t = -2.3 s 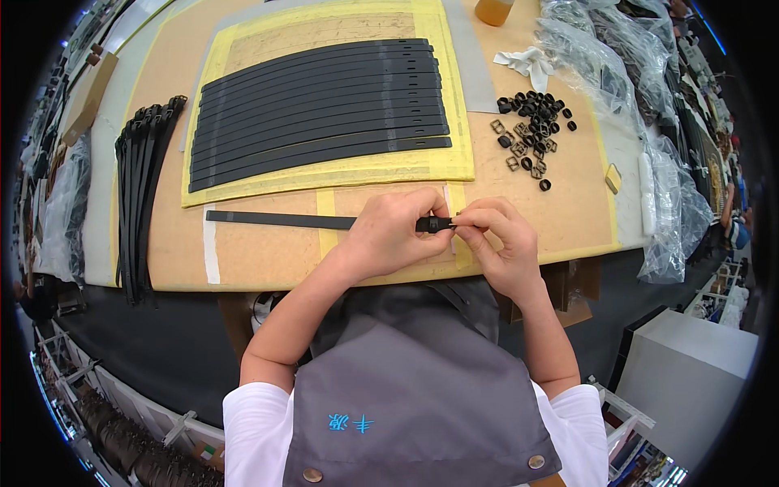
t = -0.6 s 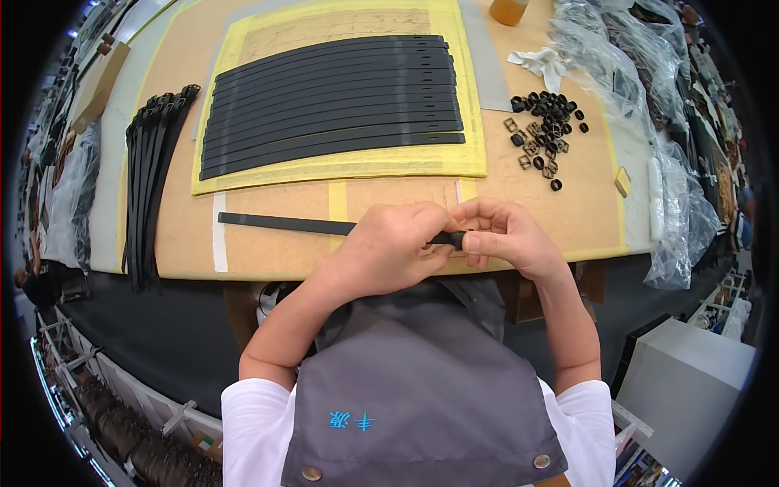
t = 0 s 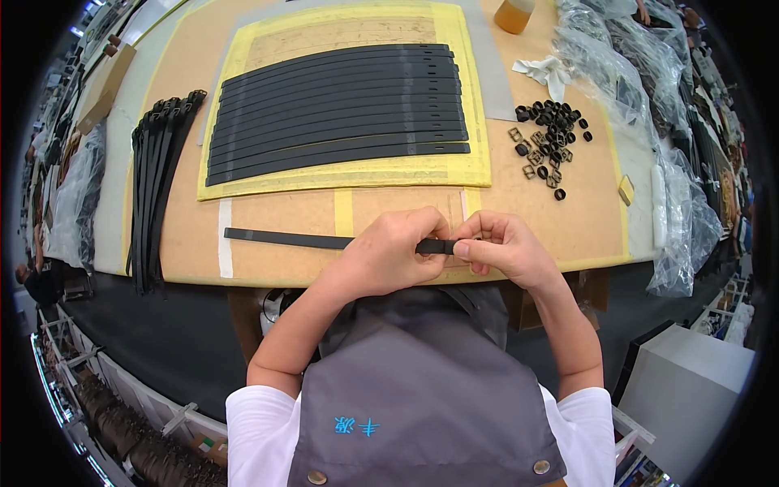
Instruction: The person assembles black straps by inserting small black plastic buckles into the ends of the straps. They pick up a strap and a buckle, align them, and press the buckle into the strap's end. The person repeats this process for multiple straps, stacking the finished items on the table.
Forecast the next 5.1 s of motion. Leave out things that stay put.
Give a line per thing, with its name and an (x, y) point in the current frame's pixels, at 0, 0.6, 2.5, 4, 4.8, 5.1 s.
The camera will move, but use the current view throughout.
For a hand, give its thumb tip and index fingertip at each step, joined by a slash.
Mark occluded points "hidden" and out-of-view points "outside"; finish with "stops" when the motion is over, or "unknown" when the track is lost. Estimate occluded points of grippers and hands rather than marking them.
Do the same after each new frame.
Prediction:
black strap with buckle: (346, 243) (348, 245) (319, 246) (319, 232) (340, 227) (340, 227)
black strap: (337, 156) (337, 156) (337, 156) (337, 156) (329, 141) (337, 165)
left hand: (440, 253)/(440, 235) (444, 255)/(443, 237) (415, 269)/(413, 251) (405, 246)/(401, 229) (413, 220)/(415, 203) (417, 177)/(421, 166)
right hand: (454, 245)/(455, 243) (455, 247)/(459, 245) (414, 262)/(426, 275) (424, 238)/(426, 236) (443, 164)/(454, 151) (475, 148)/(477, 143)

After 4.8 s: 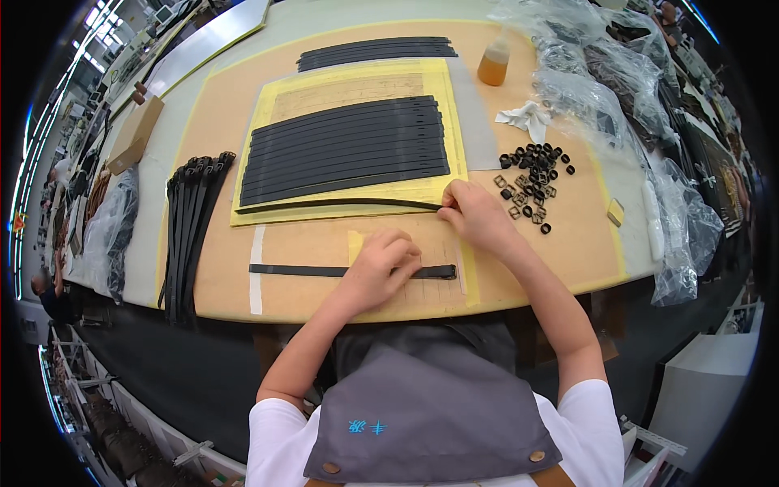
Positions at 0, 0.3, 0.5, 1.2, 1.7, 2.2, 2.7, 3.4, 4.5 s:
black strap: (341, 202) (348, 221) (353, 227) (358, 229) (351, 233) (355, 235) (351, 233) (360, 232) (343, 235)
black keeper loop: hidden (506, 164) (507, 161) (491, 236) (467, 229) (425, 238) hidden hidden hidden
small metal buckle: hidden hidden hidden (499, 180) (499, 180) (499, 180) (503, 183) (495, 241) (464, 259)
left hand: (415, 264)/(415, 249) (416, 228)/(419, 218) (424, 217)/(425, 210) (434, 239)/(433, 223) (435, 241)/(433, 224) (441, 247)/(440, 228) (432, 240)/(429, 225) (428, 243)/(424, 228) (434, 266)/(435, 253)
right hand: (439, 215)/(448, 202) (463, 198)/(467, 194) (508, 162)/(509, 154) (488, 240)/(488, 230) (468, 227)/(466, 216) (444, 229)/(449, 219) (498, 182)/(503, 182) (509, 239)/(509, 235) (468, 259)/(468, 258)

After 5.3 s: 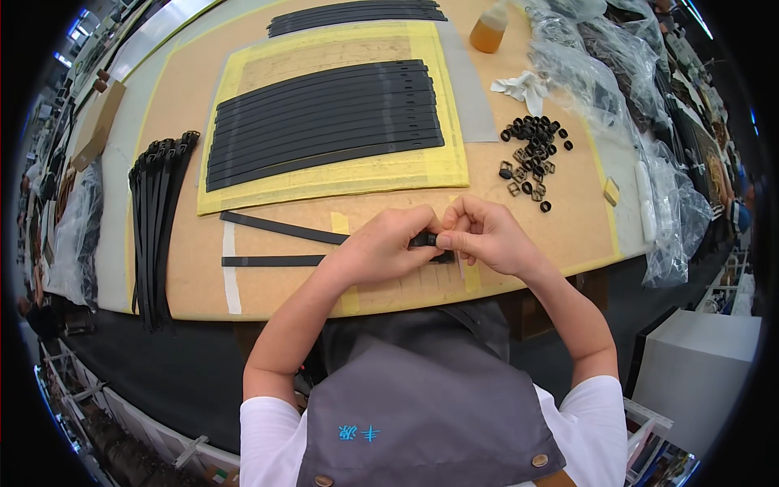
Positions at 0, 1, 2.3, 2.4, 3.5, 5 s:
black strap: (337, 239) (337, 239) (339, 241) (339, 242) (344, 230) (342, 264)
black strap: (324, 158) (324, 158) (324, 158) (324, 158) (324, 158) (355, 223)
left hand: (437, 252)/(433, 235) (434, 246)/(436, 230) (431, 244)/(430, 229) (431, 244)/(430, 229) (409, 243)/(409, 233) (451, 235)/(450, 217)
right hand: (441, 240)/(446, 228) (446, 236)/(437, 231) (443, 235)/(445, 238) (443, 236)/(445, 239) (437, 235)/(447, 247) (493, 208)/(492, 201)

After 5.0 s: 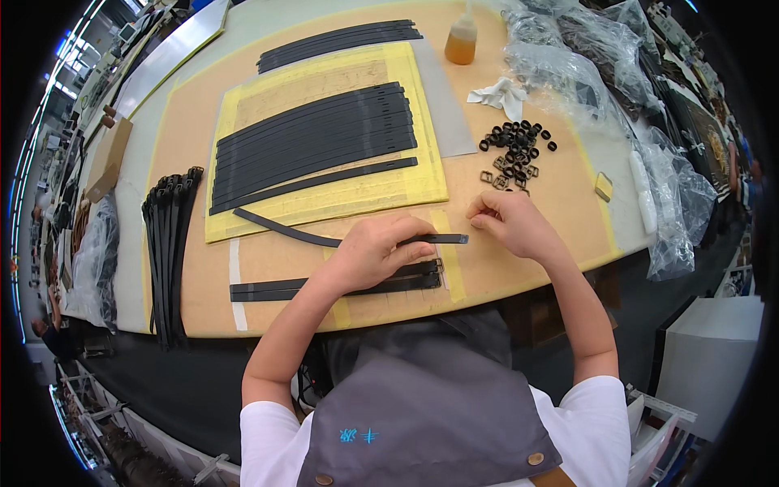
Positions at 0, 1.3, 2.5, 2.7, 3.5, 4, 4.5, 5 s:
black keeper loop: (473, 219) (455, 216) hidden hidden hidden hidden hidden hidden
small metal buckle: (486, 177) (486, 177) (485, 178) (485, 178) (478, 215) (472, 239) (473, 240) (460, 239)
left hand: (429, 249)/(428, 232) (418, 235)/(413, 216) (421, 240)/(414, 223) (420, 236)/(412, 220) (414, 236)/(406, 219) (414, 236)/(407, 219) (416, 238)/(407, 222) (418, 244)/(410, 231)
right hand: (476, 218)/(475, 212) (458, 213)/(455, 201) (488, 177)/(488, 175) (488, 181)/(487, 172) (484, 244)/(475, 236) (479, 251)/(477, 243) (477, 247)/(478, 241) (468, 236)/(469, 238)

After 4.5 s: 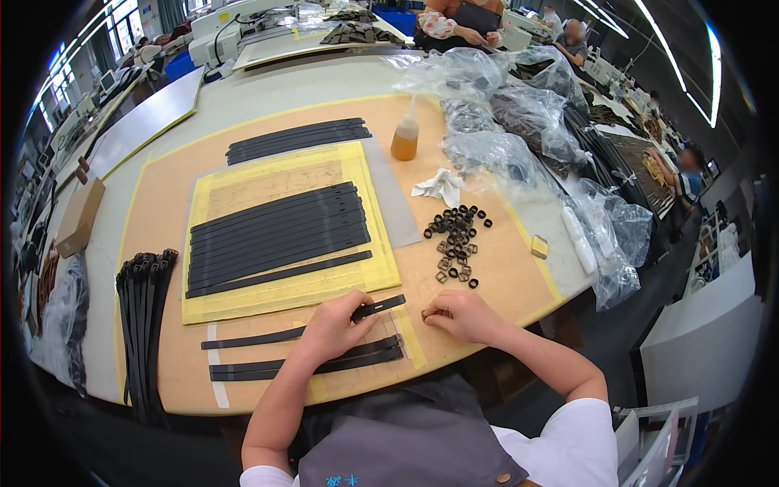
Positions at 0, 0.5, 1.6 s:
small metal buckle: (426, 314) (414, 315) (383, 325)
left hand: (376, 318)/(368, 306) (380, 323)/(371, 313) (385, 336)/(379, 324)
right hand: (431, 320)/(431, 315) (421, 311)/(422, 313) (388, 326)/(394, 318)

